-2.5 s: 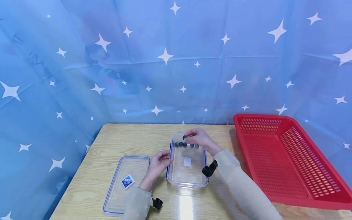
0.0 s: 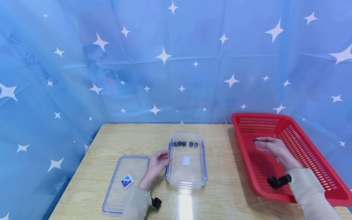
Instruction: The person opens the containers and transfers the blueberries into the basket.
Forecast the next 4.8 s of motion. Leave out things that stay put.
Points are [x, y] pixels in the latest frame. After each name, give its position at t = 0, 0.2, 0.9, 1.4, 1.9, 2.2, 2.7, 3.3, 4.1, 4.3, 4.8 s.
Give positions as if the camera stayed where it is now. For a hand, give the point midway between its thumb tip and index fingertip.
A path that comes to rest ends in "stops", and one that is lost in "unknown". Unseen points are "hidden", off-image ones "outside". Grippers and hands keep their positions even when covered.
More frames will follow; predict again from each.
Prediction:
blueberry: [255, 141] [247, 146] hidden hidden hidden hidden hidden hidden hidden hidden hidden
right hand: [260, 141] [259, 141] [252, 133] [234, 128] [213, 128] [201, 133] [191, 138] [189, 141] [189, 144] [188, 146] [186, 149]

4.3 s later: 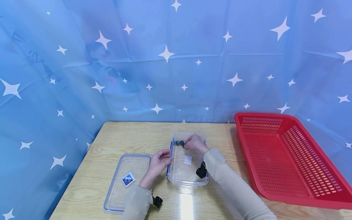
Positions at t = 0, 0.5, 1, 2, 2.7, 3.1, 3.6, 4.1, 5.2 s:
blueberry: [184, 145] hidden hidden [193, 134] [215, 130] [237, 129] [254, 135] [252, 140] [252, 140]
right hand: [189, 146] [188, 149] [187, 148] [198, 135] [220, 130] [242, 129] [259, 135] [270, 138] [230, 130]

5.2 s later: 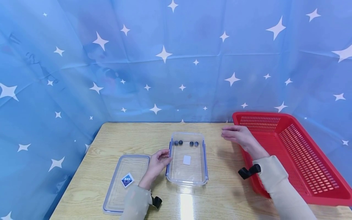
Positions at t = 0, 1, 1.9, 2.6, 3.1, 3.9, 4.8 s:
blueberry: [180, 142] [180, 142] [180, 142] [180, 142] [179, 144] [183, 140] [198, 132]
right hand: [228, 130] [194, 137] [186, 142] [185, 143] [185, 145] [187, 141] [202, 133]

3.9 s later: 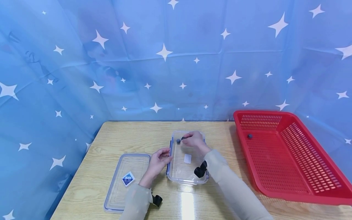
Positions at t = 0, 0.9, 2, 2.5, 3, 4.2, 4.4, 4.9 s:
blueberry: [183, 139] [198, 131] [256, 131] [273, 134] [274, 137] hidden hidden hidden
right hand: [187, 140] [203, 132] [259, 131] [278, 135] [282, 136] [238, 124] [230, 123] [215, 123]

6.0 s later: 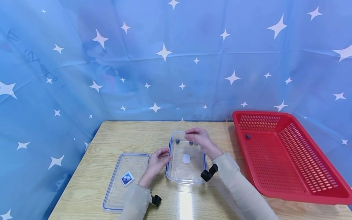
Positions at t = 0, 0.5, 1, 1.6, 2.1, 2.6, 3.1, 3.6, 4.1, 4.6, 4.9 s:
blueberry: [178, 141] [178, 141] [178, 141] [176, 143] [178, 140] [179, 137] [193, 128] [220, 121] [248, 125] [262, 131] [264, 133]
right hand: [190, 134] [186, 137] [184, 140] [180, 143] [180, 147] [184, 138] [198, 128] [225, 121] [254, 125] [268, 132] [271, 134]

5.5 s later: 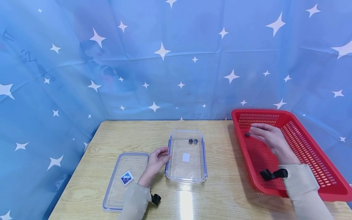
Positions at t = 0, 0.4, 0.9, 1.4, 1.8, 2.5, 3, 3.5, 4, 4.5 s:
blueberry: [190, 141] [190, 141] [190, 141] [190, 141] hidden hidden hidden [184, 141] [182, 143] [179, 141]
right hand: [257, 127] [234, 123] [212, 126] [198, 134] [194, 138] [193, 139] [190, 141] [189, 141] [186, 143] [183, 141]

